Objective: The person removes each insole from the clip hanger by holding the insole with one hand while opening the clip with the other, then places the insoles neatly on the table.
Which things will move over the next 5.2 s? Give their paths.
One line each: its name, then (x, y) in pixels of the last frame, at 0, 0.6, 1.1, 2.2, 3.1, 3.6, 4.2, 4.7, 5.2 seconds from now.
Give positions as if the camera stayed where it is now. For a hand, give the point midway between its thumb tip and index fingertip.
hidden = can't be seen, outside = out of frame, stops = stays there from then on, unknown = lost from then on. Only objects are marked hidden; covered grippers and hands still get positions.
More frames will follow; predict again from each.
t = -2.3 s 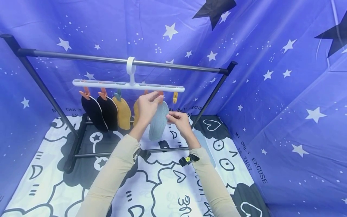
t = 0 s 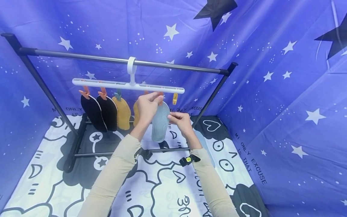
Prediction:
gray-blue insole: (160, 122) (161, 122) (161, 122) (163, 124) (166, 124) (169, 123) (174, 122) (178, 121) (183, 121)
right hand: (172, 115) (173, 115) (173, 115) (175, 118) (179, 118) (182, 117) (187, 116) (191, 115) (197, 115)

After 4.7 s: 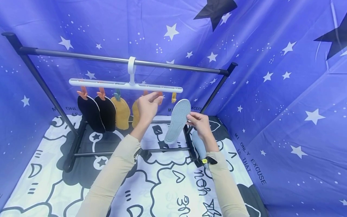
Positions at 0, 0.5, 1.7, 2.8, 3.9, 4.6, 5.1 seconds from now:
gray-blue insole: (178, 121) (183, 121) (205, 127) (208, 137) (204, 144) (204, 147) (203, 148)
right hand: (191, 115) (197, 115) (216, 119) (219, 127) (214, 135) (212, 137) (211, 138)

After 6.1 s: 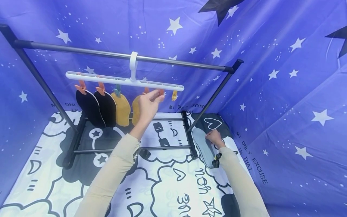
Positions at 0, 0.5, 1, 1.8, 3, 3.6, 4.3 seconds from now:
right hand: (211, 138) (212, 138) (212, 138) (212, 139) (212, 140) (212, 140) (205, 123)

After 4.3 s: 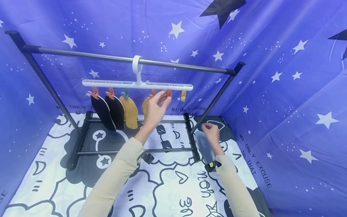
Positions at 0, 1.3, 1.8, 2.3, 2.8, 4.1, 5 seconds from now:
yellow fuzzy insole: (146, 108) (146, 108) (146, 108) (151, 117) (149, 119) (146, 121) (147, 122)
left hand: (173, 94) (153, 93) (157, 93) stops
right hand: (207, 125) (176, 110) (166, 111) (164, 111) (162, 113) (159, 116) (160, 116)

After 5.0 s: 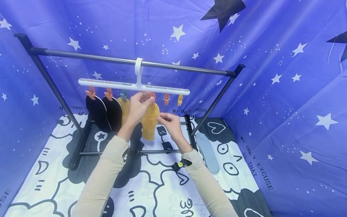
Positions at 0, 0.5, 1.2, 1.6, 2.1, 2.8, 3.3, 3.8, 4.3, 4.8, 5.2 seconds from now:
yellow fuzzy insole: (150, 121) (150, 122) (151, 123) (151, 122) (150, 123) (151, 123) (152, 125) (152, 125) (155, 125) (157, 125) (159, 126)
right hand: (161, 117) (162, 117) (162, 117) (162, 117) (162, 118) (162, 119) (163, 119) (163, 120) (166, 120) (169, 121) (171, 121)

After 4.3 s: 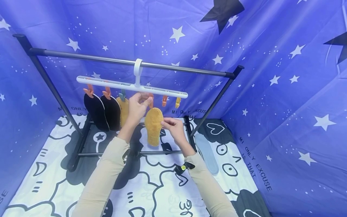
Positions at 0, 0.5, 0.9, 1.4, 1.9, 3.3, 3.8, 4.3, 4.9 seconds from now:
yellow fuzzy insole: (154, 126) (156, 126) (159, 127) (161, 127) (167, 126) (187, 121) (194, 122) (200, 125) (206, 131)
right hand: (165, 121) (168, 121) (170, 121) (173, 121) (179, 120) (200, 115) (207, 116) (212, 118) (217, 123)

